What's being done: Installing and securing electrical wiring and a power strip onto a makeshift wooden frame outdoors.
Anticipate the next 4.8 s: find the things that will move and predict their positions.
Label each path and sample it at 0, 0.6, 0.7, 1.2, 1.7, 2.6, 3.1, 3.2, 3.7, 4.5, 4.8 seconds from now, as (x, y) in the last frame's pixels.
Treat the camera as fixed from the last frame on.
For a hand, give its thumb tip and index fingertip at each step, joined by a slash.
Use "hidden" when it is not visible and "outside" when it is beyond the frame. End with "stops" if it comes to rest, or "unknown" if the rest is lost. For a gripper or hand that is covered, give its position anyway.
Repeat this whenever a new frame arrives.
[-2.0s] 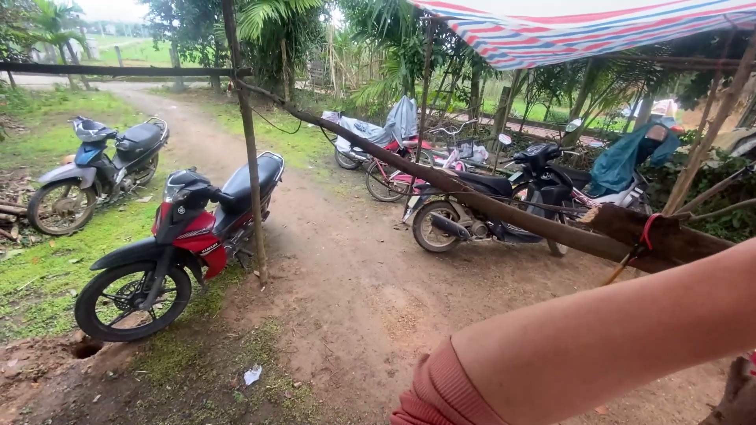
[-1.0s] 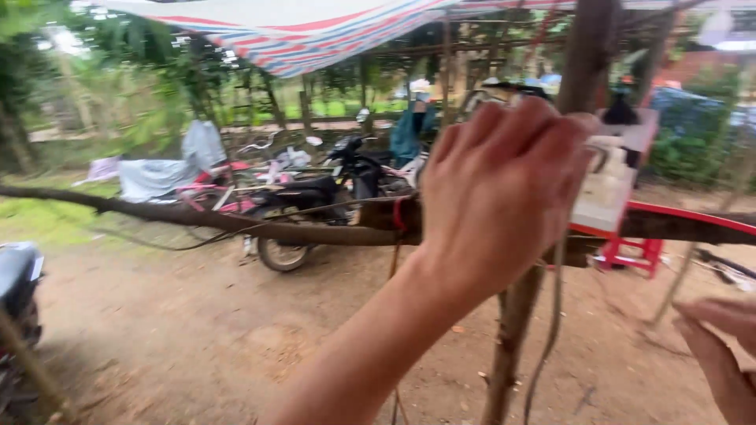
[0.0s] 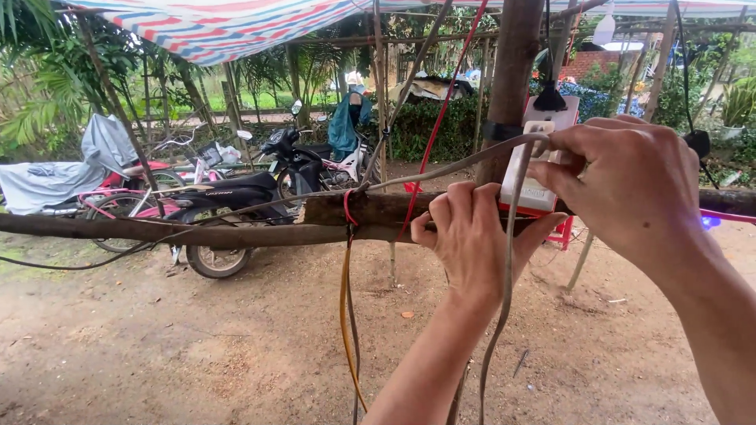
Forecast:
grey power cord with white plug: (543, 145) (538, 148) (546, 149) (517, 160) (627, 179) (440, 142) (259, 105) (249, 124) (183, 171) (117, 285) outside
left hand: (565, 221)/(492, 200) (550, 211)/(494, 192) (553, 209)/(497, 188) (557, 215)/(493, 177) (477, 258)/(468, 243) (266, 200)/(227, 143) (96, 376)/(90, 350) (70, 385)/(54, 365) (29, 319)/outside outside/(6, 303) outside
right hand: (532, 170)/(547, 143) (539, 162)/(552, 149) (540, 166)/(557, 148) (529, 156)/(548, 143) (626, 181)/(664, 173) (382, 119)/(379, 105) (191, 118)/(209, 123) (206, 141)/(215, 144) (124, 190)/(123, 183) outside outside

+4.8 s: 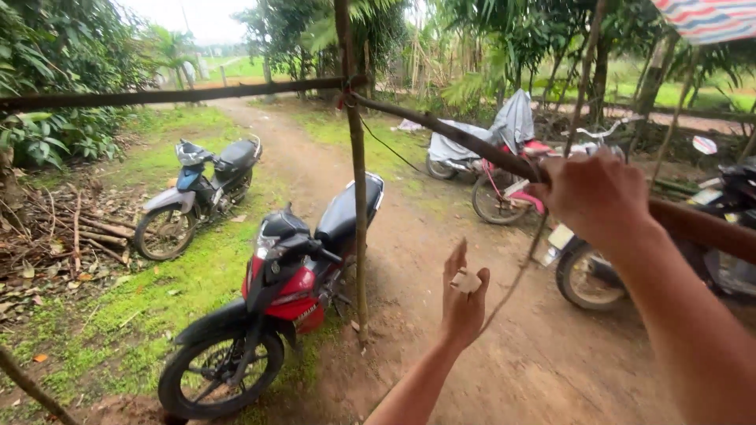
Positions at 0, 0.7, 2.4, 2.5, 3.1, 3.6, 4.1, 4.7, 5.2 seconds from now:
grey power cord with white plug: (465, 281) (406, 202) hidden (263, 157) (322, 110) (344, 103) (298, 78) (313, 66) (340, 44)
thin wire with red connector: (340, 100) (340, 100) (338, 99) (340, 99) (362, 75) (344, 114) (302, 106) (296, 101) (317, 94)
left hand: (484, 269)/(464, 241) (425, 194)/(440, 194) unknown
right hand: (534, 191)/(558, 177) (535, 166)/(533, 135) (360, 92)/(359, 89) (362, 92)/(361, 91) (388, 92)/(387, 92) (357, 135)/(356, 130) (393, 83)/(388, 68) (348, 10)/(350, 5) outside

